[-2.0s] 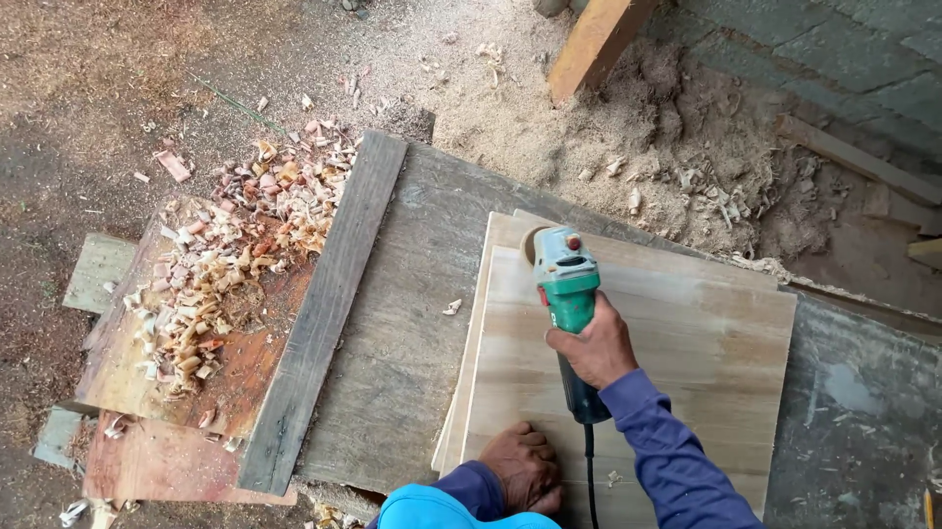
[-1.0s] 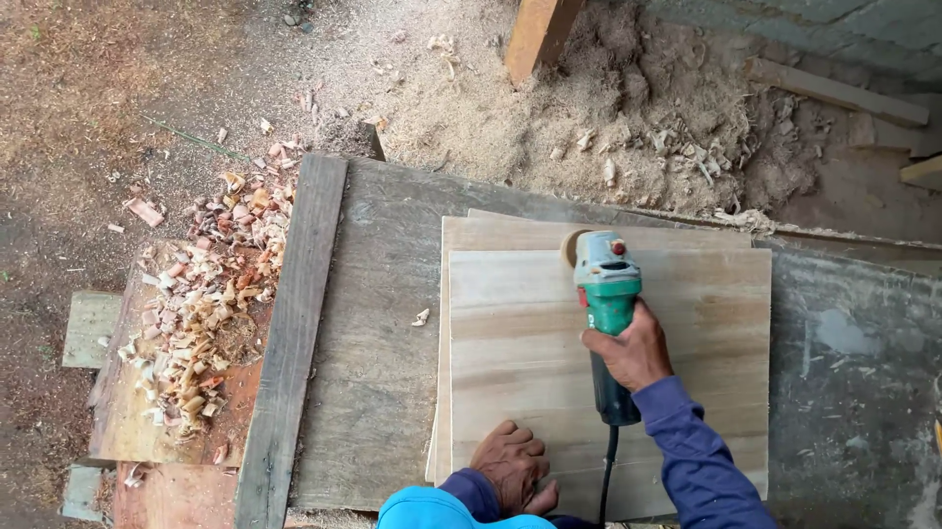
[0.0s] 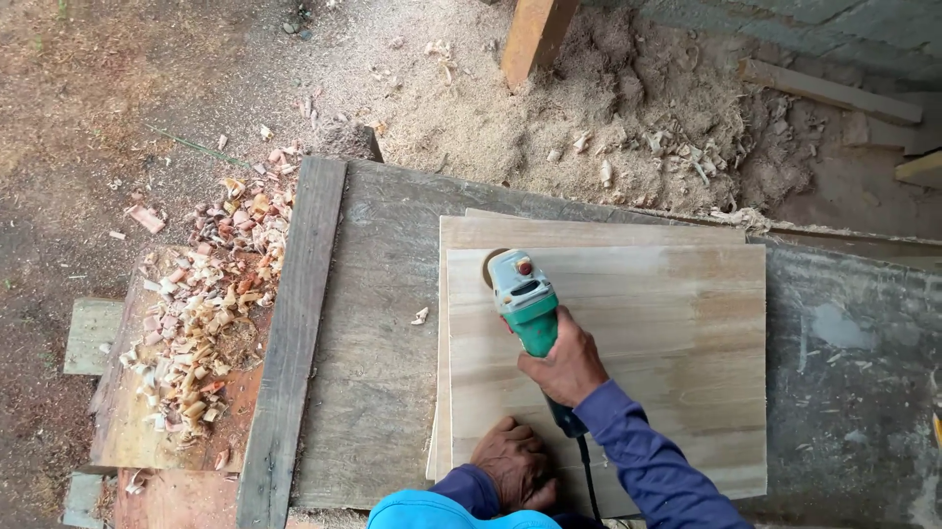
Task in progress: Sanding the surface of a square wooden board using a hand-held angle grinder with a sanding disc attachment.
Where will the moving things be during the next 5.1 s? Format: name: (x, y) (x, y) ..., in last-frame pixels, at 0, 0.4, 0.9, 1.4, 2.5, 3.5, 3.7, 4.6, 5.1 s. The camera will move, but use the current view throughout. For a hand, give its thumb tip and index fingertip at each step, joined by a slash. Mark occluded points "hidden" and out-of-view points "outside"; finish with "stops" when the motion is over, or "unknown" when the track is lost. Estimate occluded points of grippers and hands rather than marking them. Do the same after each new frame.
green corded angle grinder: (534, 328) (573, 331) (603, 339) (504, 346) (664, 338) (580, 335) (590, 330) (724, 324) (785, 332)
left hand: (551, 487)/(533, 478) (553, 491)/(531, 478) (552, 491)/(530, 476) (542, 488)/(526, 470) (563, 462)/(547, 394) (566, 435)/(560, 371) stops
right hand: (523, 355)/(538, 317) (556, 356)/(575, 323) (577, 364)/(595, 333) (498, 375)/(519, 334) (641, 359)/(657, 334) (577, 359)/(595, 328) (584, 352)/(603, 320) (700, 340)/(712, 318) (757, 342)/(771, 327)

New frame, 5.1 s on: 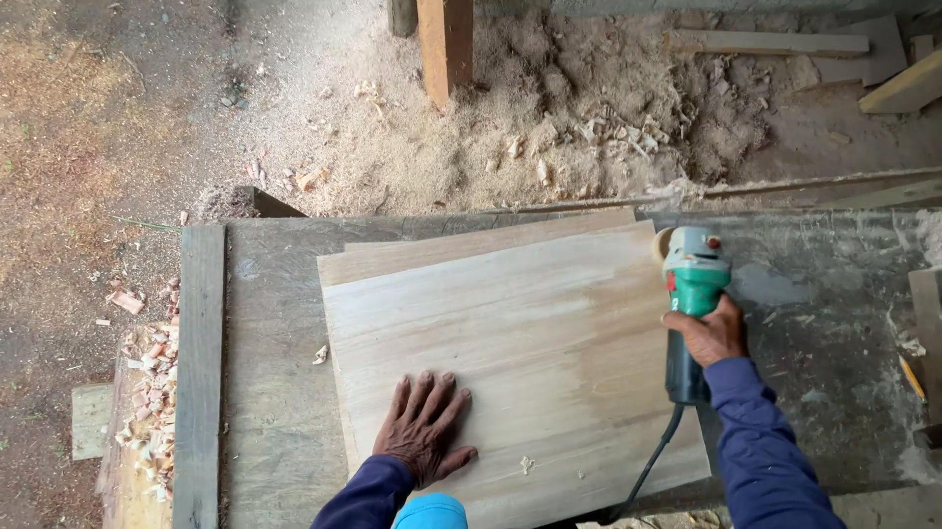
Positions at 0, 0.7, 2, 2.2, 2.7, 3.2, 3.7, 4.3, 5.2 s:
green corded angle grinder: (693, 300) (504, 326) (511, 318) (493, 320) (624, 284) (666, 284) (631, 286) (577, 305) (476, 326)
left hand: (473, 452)/(462, 390) (465, 456)/(455, 393) (468, 455)/(457, 392) (465, 454)/(454, 391) (467, 451)/(454, 389) (469, 449)/(456, 387) (468, 452)/(456, 390) (461, 456)/(450, 394) (421, 487)/(406, 433)
right hand: (666, 316)/(682, 297) (496, 353)/(516, 318) (506, 344)/(519, 308) (491, 344)/(508, 311) (604, 304)/(618, 280) (640, 306)/(655, 280) (610, 306)/(623, 283) (560, 332)/(567, 297) (466, 351)/(485, 316)

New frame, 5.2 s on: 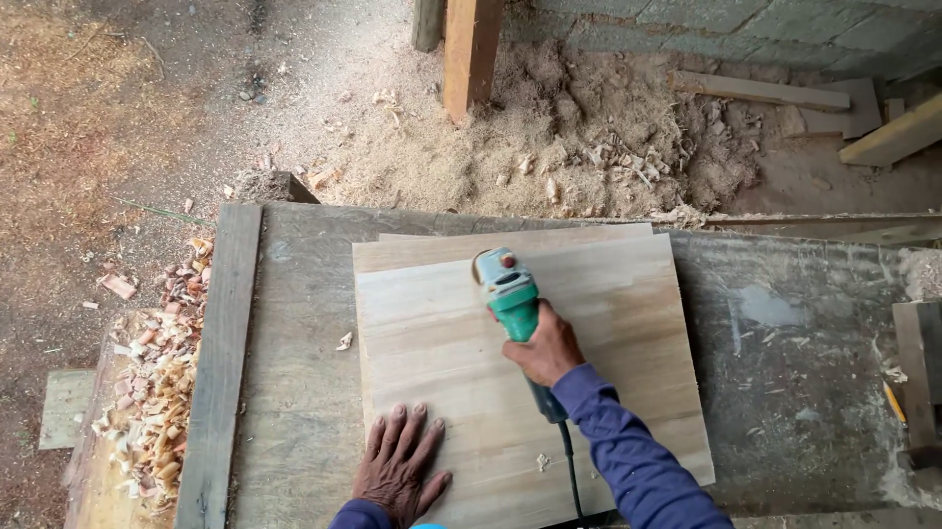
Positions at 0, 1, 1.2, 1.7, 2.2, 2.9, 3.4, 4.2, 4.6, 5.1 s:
green corded angle grinder: (518, 320) (587, 324) (466, 357) (419, 362) (398, 365) (405, 348) (508, 317) (414, 389) (442, 376) (475, 373)
left hand: (447, 475)/(437, 420) (442, 471)/(409, 418) (424, 454)/(359, 413) (416, 462)/(360, 418) (416, 466)/(359, 420) (416, 465)/(361, 418) (421, 465)/(366, 419) (421, 466)/(366, 418) (424, 464)/(368, 417) (428, 460)/(372, 414)
right hand: (508, 344)/(526, 313) (567, 346)/(580, 319) (457, 387)/(468, 347) (408, 392)/(423, 351) (387, 396)/(403, 355) (391, 376)/(409, 338) (484, 346)/(502, 317) (401, 417)/(419, 376) (428, 406)/(448, 370) (459, 401)/(477, 365)

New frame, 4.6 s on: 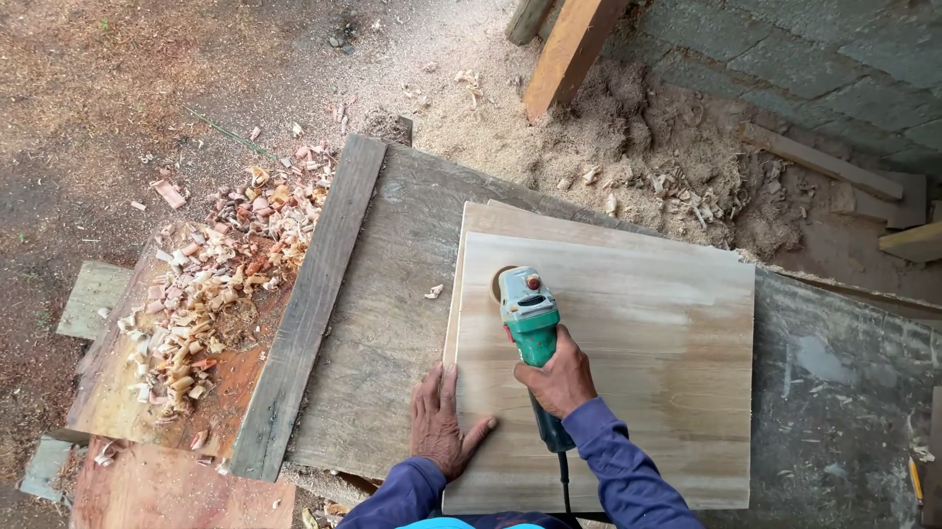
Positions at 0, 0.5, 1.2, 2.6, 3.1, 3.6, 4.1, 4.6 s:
green corded angle grinder: (536, 342) (567, 347) (623, 351) (739, 359) (787, 366) (627, 340) (601, 328) (632, 327)
right hand: (521, 367)/(540, 339) (549, 369)/(567, 341) (604, 370)/(620, 345) (715, 372)/(727, 359) (762, 374)/(775, 358) (618, 362)/(630, 331) (590, 349)/(607, 322) (617, 347)/(632, 322)

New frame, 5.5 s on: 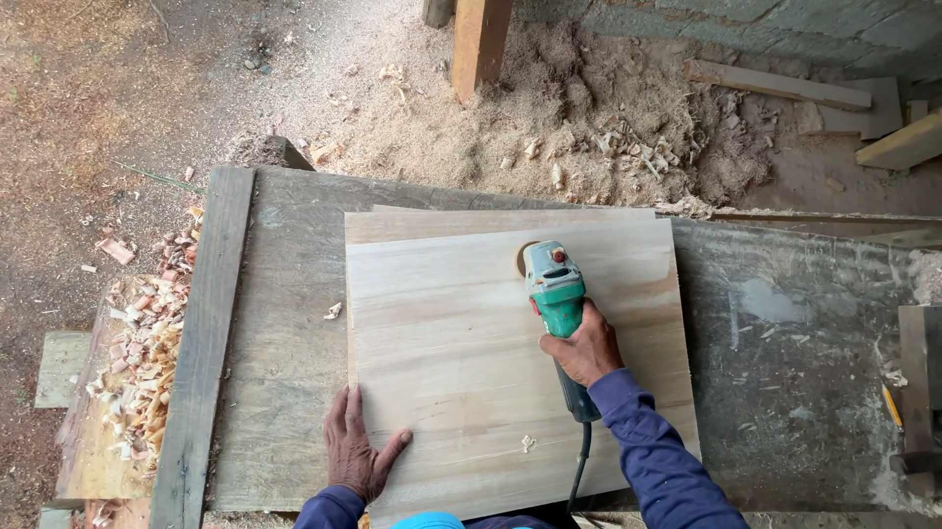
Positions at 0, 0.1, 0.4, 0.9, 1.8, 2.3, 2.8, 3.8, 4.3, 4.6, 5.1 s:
green corded angle grinder: (561, 316) (571, 314) (592, 314) (653, 317) (652, 304) (722, 303) (669, 316) (694, 342) (425, 383) (393, 396) (396, 397)
left hand: (407, 434)/(353, 387) (408, 434)/(353, 386) (409, 432)/(355, 385) (412, 433)/(357, 384) (414, 414)/(356, 387) (414, 413)/(355, 387) (415, 407)/(357, 379) (410, 407)/(352, 380) (398, 443)/(352, 407) (386, 453)/(346, 418) (377, 458)/(339, 421)
right hand: (545, 339)/(562, 313) (553, 337)/(571, 313) (573, 337)/(591, 313) (630, 332)/(642, 312) (633, 319)/(646, 299) (695, 318)/(707, 298) (651, 337)/(662, 315) (666, 360)/(680, 339) (412, 415)/(431, 375) (379, 428)/(399, 384) (380, 432)/(401, 388)

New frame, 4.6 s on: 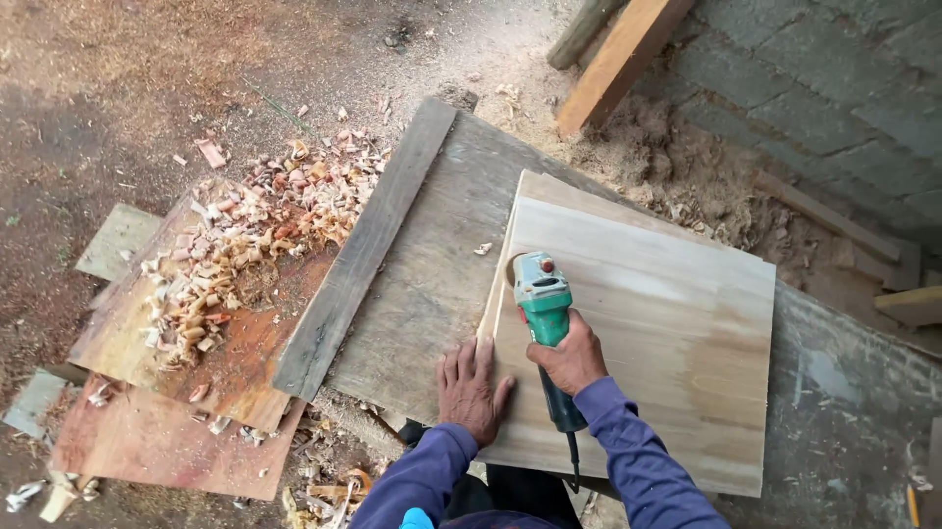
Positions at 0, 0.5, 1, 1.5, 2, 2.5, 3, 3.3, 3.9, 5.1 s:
green corded angle grinder: (548, 326) (550, 328) (590, 335) (635, 341) (658, 344) (697, 353) (734, 362) (773, 375) (680, 324) (599, 304)
right hand: (531, 348)/(550, 320) (531, 352)/(550, 324) (570, 356)/(588, 328) (613, 358)/(629, 335) (636, 359)/(650, 339) (673, 366)/(685, 350) (709, 372)/(723, 361) (748, 382)/(762, 372) (662, 345)/(673, 321) (588, 323)/(602, 296)

